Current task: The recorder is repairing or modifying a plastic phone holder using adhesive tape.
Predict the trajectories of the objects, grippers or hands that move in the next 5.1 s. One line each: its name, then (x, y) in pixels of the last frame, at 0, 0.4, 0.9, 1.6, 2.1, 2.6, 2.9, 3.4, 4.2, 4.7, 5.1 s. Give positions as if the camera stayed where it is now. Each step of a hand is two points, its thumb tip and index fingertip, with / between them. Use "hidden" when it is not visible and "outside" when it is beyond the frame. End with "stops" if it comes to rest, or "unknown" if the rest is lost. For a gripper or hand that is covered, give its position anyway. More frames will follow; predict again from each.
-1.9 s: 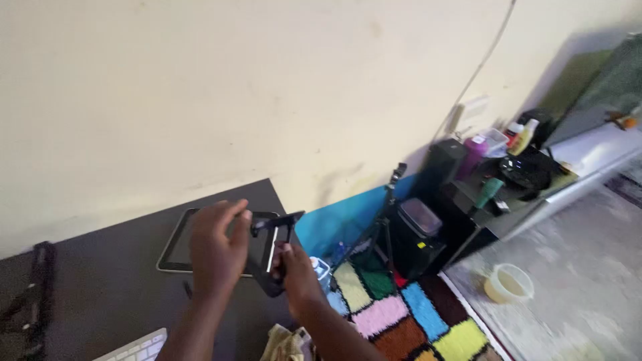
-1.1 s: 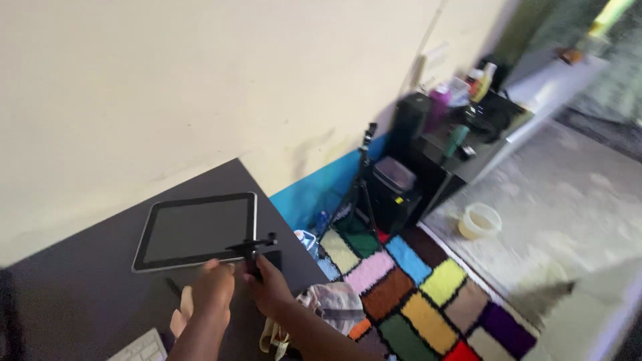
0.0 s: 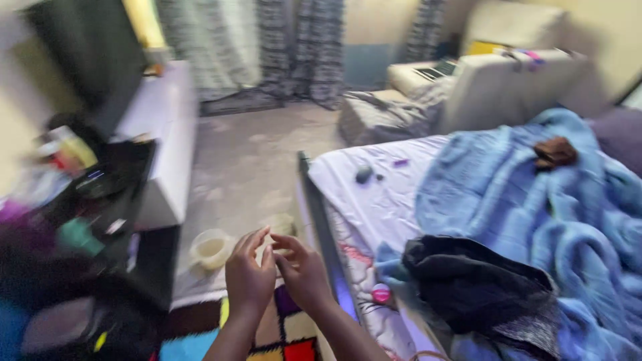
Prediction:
small black adhesive pad with beige backing: (379, 178) (379, 178) (335, 160) (385, 177) (406, 150) (423, 146) (450, 130) (452, 135) (460, 141) stops
left hand: (267, 248)/(265, 228) (300, 218)/(299, 200) (328, 181)/(332, 173) (365, 177)/(371, 181) (390, 151)/(395, 151) (415, 137)/(417, 139) (443, 133)/(445, 126) (445, 142)/(448, 132) (453, 143)/(459, 136) stops
right hand: (274, 258)/(271, 236) (316, 232)/(314, 214) (339, 209)/(336, 184) (394, 183)/(383, 185) (408, 162)/(407, 161) (430, 164)/(419, 163) (450, 147)/(440, 145) (455, 152)/(445, 149) (464, 155)/(455, 150) stops

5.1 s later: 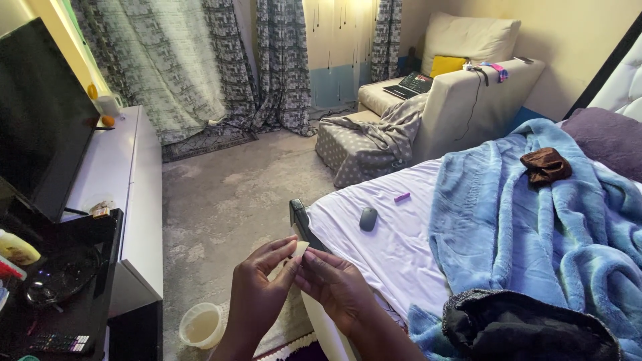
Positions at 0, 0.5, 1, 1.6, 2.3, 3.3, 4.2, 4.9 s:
left hand: (295, 260)/(296, 242) (297, 260)/(295, 244) (293, 260)/(295, 244) (293, 259)/(294, 244) (294, 259)/(295, 244) (294, 259)/(295, 242) (296, 262)/(294, 245) (278, 258)/(289, 254)

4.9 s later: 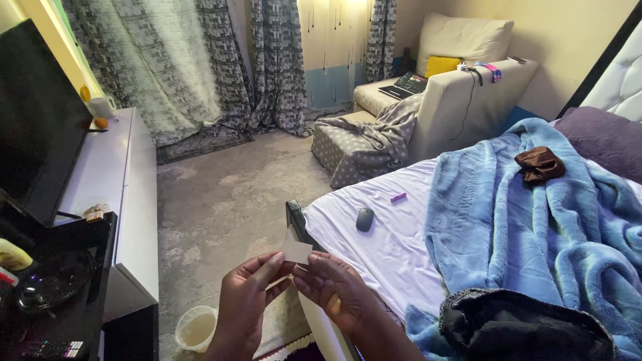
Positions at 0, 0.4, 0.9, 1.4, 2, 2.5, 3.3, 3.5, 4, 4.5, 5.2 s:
small black adhesive pad with beige backing: (297, 252) (294, 260) (306, 261) (305, 260) (305, 260) (303, 265) (302, 264) (303, 265) (299, 255) stops
left hand: (276, 258)/(287, 254) (271, 263)/(282, 267) (298, 275)/(299, 265) (301, 280)/(298, 269) (299, 277)/(292, 267) (293, 274)/(291, 265) (288, 272)/(293, 267) (290, 273)/(292, 268) (292, 268)/(290, 261) (297, 270)/(296, 261) (300, 266)/(295, 260)
right hand: (317, 256)/(308, 254) (312, 264)/(305, 268) (322, 253)/(310, 258) (320, 256)/(308, 257) (318, 257)/(307, 260) (317, 260)/(312, 269) (317, 262)/(310, 266) (317, 261)/(306, 262) (313, 265)/(300, 261) (316, 263)/(306, 264) (313, 262)/(300, 263)

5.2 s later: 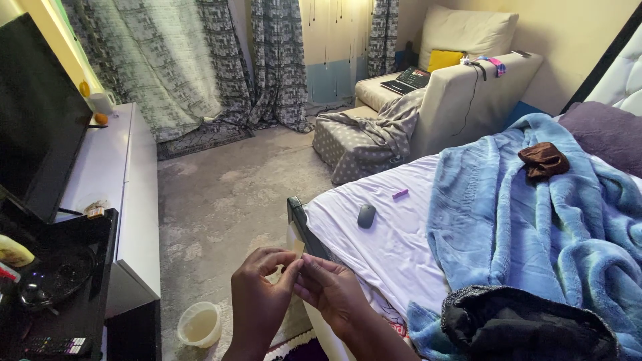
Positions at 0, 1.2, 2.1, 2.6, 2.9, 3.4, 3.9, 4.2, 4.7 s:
small black adhesive pad with beige backing: (298, 250) (298, 252) (290, 218) (291, 242) (286, 236) (266, 194) (261, 169) (266, 168) (269, 189)
left hand: (298, 263)/(293, 257) (289, 260)/(291, 257) (292, 239)/(293, 228) (293, 274)/(293, 258) (286, 269)/(285, 253) (278, 228)/(270, 202) (266, 192)/(263, 177) (276, 186)/(270, 181) (277, 207)/(270, 204)
right hand: (311, 259)/(298, 260) (311, 255)/(296, 261) (305, 232)/(296, 230) (324, 256)/(304, 260) (320, 259)/(302, 258) (300, 221)/(281, 217) (294, 193)/(273, 192) (300, 189)/(279, 187) (299, 205)/(282, 205)

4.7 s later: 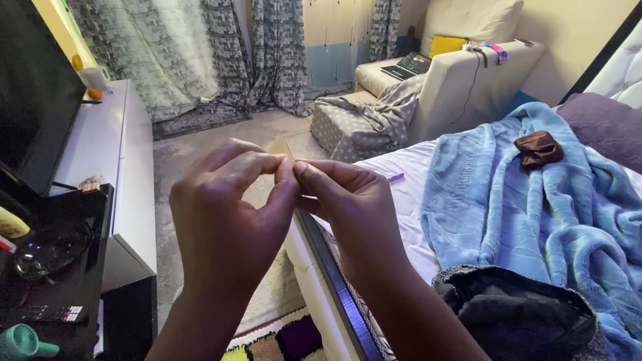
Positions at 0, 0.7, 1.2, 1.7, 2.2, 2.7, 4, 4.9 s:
small black adhesive pad with beige backing: (280, 148) (280, 173) (280, 176) (283, 202) (283, 203) (284, 203) stops
left hand: (288, 164)/(281, 161) (284, 191)/(282, 186) (282, 190)/(282, 188) (275, 213)/(278, 188) (277, 215)/(280, 191) stops
right hand: (308, 166)/(291, 167) (302, 190)/(286, 193) (300, 193)/(285, 195) (303, 206)/(283, 211) (302, 206)/(282, 212) (305, 208)/(282, 214) stops

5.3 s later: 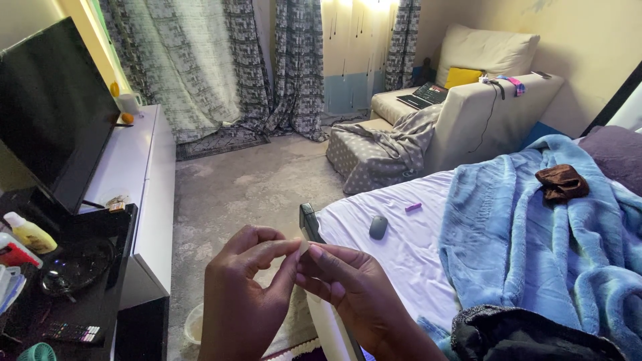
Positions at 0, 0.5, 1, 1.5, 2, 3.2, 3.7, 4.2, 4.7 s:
small black adhesive pad with beige backing: (303, 247) (304, 248) (303, 247) (303, 247) (303, 246) (302, 235) (301, 243) (300, 261) (297, 265)
left hand: (297, 255)/(300, 235) (298, 249)/(302, 235) (299, 251)/(303, 235) (297, 249)/(302, 237) (301, 248)/(304, 244) (302, 256)/(300, 253) (300, 255)/(297, 253) (287, 258)/(292, 260) (283, 260)/(288, 264)
right hand: (321, 248)/(302, 254) (320, 250)/(301, 249) (318, 249)/(297, 251) (317, 251)/(298, 250) (318, 250)/(300, 249) (317, 252)/(304, 255) (313, 259)/(303, 261) (315, 260)/(305, 264) (315, 265)/(305, 270)

